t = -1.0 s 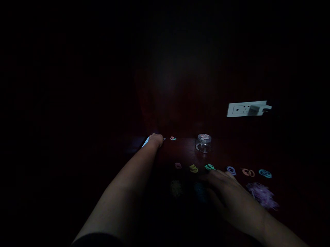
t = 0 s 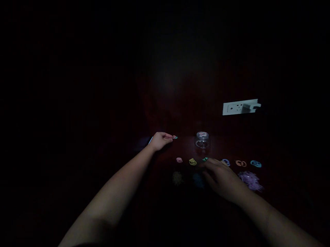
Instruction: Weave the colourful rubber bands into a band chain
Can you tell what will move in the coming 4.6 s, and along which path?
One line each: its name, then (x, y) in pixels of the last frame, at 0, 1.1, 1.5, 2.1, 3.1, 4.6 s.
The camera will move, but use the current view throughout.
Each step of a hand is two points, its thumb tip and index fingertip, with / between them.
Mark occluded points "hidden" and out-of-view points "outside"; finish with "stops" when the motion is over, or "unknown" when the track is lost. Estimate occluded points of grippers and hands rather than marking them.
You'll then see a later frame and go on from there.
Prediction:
right hand: (206, 171)/(197, 168) (202, 168)/(199, 170) (201, 167)/(199, 170) (200, 170)/(198, 172) (202, 171)/(200, 169) (202, 170)/(203, 173)

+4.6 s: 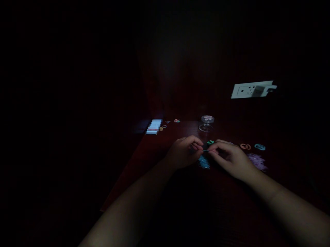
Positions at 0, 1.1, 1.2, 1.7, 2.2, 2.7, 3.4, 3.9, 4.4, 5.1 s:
left hand: (201, 152)/(202, 146) (201, 154)/(203, 148) (201, 154)/(203, 147) (203, 155)/(205, 148) (200, 154)/(203, 148) (197, 150)/(199, 145) (179, 136)/(180, 133) (170, 125)/(168, 124) (169, 127)/(169, 127) (175, 128)/(174, 130)

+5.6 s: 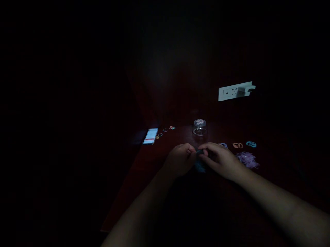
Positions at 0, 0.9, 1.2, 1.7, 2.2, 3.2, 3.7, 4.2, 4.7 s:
left hand: (195, 153)/(194, 155) (197, 160)/(197, 158) (199, 159)/(199, 160) (197, 159)/(197, 160) (196, 158)/(196, 158) (195, 159)/(195, 159) (195, 160)/(195, 160) (196, 161)/(195, 163) (196, 162)/(197, 160)
right hand: (201, 155)/(198, 152) (203, 154)/(205, 159) (201, 156)/(203, 160) (202, 157)/(202, 156) (203, 156)/(204, 159) (202, 158)/(205, 162) stops

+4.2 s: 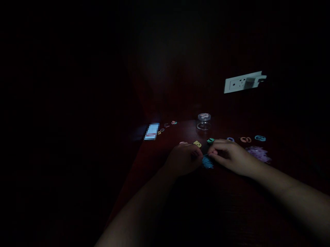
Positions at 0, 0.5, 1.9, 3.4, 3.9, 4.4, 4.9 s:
left hand: (202, 157)/(201, 159) (202, 158)/(203, 156) (203, 157)/(202, 158) (199, 160)/(202, 159) (201, 162)/(203, 163) (188, 146)/(189, 148) (172, 139)/(174, 139)
right hand: (210, 154)/(211, 157) (209, 155)/(211, 158) (209, 156)/(210, 159) (209, 163)/(206, 162) (208, 161)/(207, 162) (211, 155)/(207, 158) (210, 154)/(207, 157)

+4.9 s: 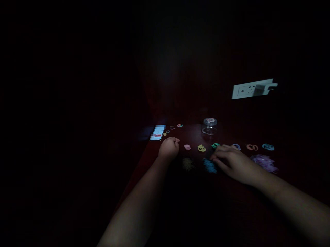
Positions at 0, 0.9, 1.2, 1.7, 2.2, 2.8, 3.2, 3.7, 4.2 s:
left hand: (177, 141)/(179, 141) (177, 128)/(175, 126) (175, 128)/(176, 127) (208, 143)/(205, 140) (211, 151)/(210, 149) (210, 152)/(209, 149) (212, 153)/(210, 149) (210, 151)/(209, 151) (211, 154)/(210, 149)
right hand: (214, 159)/(211, 161) (215, 159)/(212, 163) (214, 157)/(212, 162) (214, 152)/(213, 151) (216, 152)/(214, 152) stops

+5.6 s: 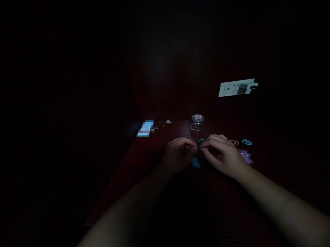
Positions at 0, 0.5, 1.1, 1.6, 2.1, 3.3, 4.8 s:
left hand: (196, 148)/(195, 148) (194, 146)/(193, 145) (195, 149)/(194, 149) (197, 150)/(196, 149) (197, 151)/(195, 148) (196, 151)/(195, 149) (152, 126)/(155, 125)

